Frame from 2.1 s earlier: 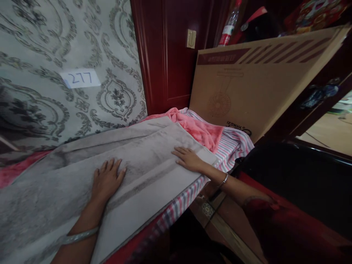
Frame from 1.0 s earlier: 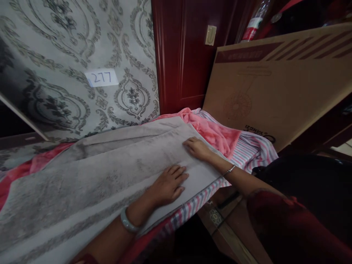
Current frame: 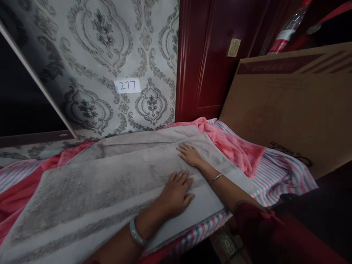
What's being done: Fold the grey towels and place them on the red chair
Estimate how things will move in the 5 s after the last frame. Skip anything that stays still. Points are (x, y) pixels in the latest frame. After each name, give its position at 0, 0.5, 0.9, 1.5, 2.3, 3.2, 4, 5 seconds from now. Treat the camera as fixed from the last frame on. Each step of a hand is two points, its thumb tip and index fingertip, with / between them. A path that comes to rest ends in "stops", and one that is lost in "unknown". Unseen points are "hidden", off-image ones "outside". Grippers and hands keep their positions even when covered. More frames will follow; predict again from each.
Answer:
left hand: (193, 198)/(193, 181) (162, 170)/(158, 159) (152, 164)/(146, 156) (134, 160)/(127, 155) (86, 172)/(82, 165) (81, 172)/(73, 168) (98, 186)/(97, 175) (95, 187)/(92, 176)
right hand: (177, 155)/(174, 150) (193, 145)/(193, 138) (170, 159)/(167, 151) (193, 145)/(196, 139) (211, 143)/(208, 143) (209, 157)/(210, 150) stops

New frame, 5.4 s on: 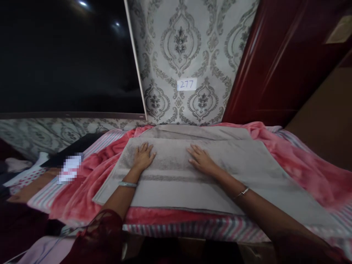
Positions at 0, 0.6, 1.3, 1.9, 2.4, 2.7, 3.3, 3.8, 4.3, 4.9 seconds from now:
left hand: (154, 153)/(152, 146) (140, 151)/(135, 146) (147, 152)/(146, 145) (146, 152)/(145, 145) (146, 152)/(146, 146) (144, 150)/(144, 145) (121, 144)/(126, 141) (107, 150)/(117, 143) (105, 151)/(117, 144) (94, 154)/(106, 144)
right hand: (189, 159)/(186, 150) (178, 166)/(175, 156) (177, 162)/(175, 153) (182, 149)/(183, 142) (171, 153)/(170, 146) (176, 146)/(177, 140) (148, 171)/(144, 160) (167, 147)/(168, 141) (140, 166)/(137, 157) (148, 150)/(148, 144)

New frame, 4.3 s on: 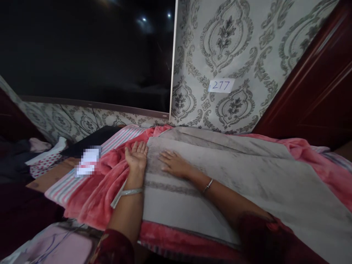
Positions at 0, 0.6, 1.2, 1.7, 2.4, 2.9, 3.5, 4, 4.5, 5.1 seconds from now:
left hand: (125, 147)/(136, 140) (114, 149)/(127, 140) (115, 148)/(128, 140) (124, 144)/(135, 139) (162, 145)/(161, 141) (164, 151)/(164, 149) (198, 154)/(195, 149) (232, 168)/(226, 161) (223, 164)/(221, 158) (221, 163)/(219, 156)
right hand: (160, 169)/(156, 158) (168, 152)/(168, 145) (150, 158)/(147, 151) (153, 146)/(151, 141) (210, 175)/(204, 163) (211, 155)/(208, 148) (246, 194)/(236, 177) (257, 163)/(251, 155) (265, 154)/(266, 147) (286, 166)/(283, 157)

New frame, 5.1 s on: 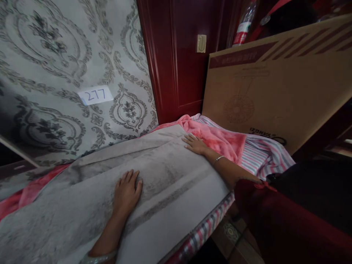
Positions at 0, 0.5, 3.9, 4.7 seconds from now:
grey towel with a stripe: (131, 192) (131, 192) (141, 208) (140, 218)
left hand: (138, 181)/(137, 173) (140, 179)/(137, 172) outside outside
right hand: (184, 146)/(181, 139) (186, 138)/(185, 133) unknown

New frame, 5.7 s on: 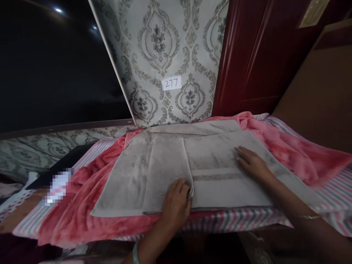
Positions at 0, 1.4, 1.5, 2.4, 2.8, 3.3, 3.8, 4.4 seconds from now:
grey towel with a stripe: (206, 167) (210, 166) stops
left hand: (186, 198)/(190, 191) (206, 193)/(212, 193) (208, 192)/(214, 192) (210, 195)/(214, 190) (211, 198)/(218, 191) (213, 201)/(218, 194) (208, 209)/(222, 205) (178, 167)/(176, 155)
right hand: (235, 158)/(231, 150) (199, 155)/(194, 147) (202, 155)/(195, 146) (204, 153)/(199, 146) (205, 153)/(200, 145) (206, 154)/(201, 147) stops

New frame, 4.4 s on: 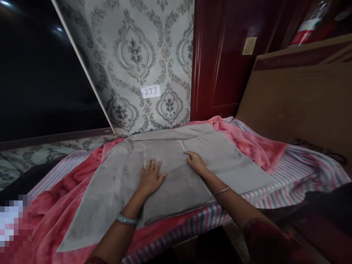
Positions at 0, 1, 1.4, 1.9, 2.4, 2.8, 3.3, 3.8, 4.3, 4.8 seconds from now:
left hand: (164, 174)/(161, 163) (159, 173)/(154, 162) (154, 170)/(152, 163) (152, 168)/(152, 163) (147, 166)/(146, 159) (149, 167)/(146, 158) (150, 167)/(146, 158) (150, 169)/(147, 156) (152, 169)/(149, 160) (150, 170)/(149, 161)
right hand: (189, 159)/(183, 153) (167, 157)/(169, 149) (169, 172)/(166, 160) (172, 188)/(163, 175) (161, 166)/(157, 157) (161, 182)/(156, 168) (162, 193)/(152, 184) (166, 152)/(159, 143) (166, 150)/(163, 148) (164, 137)/(162, 135)

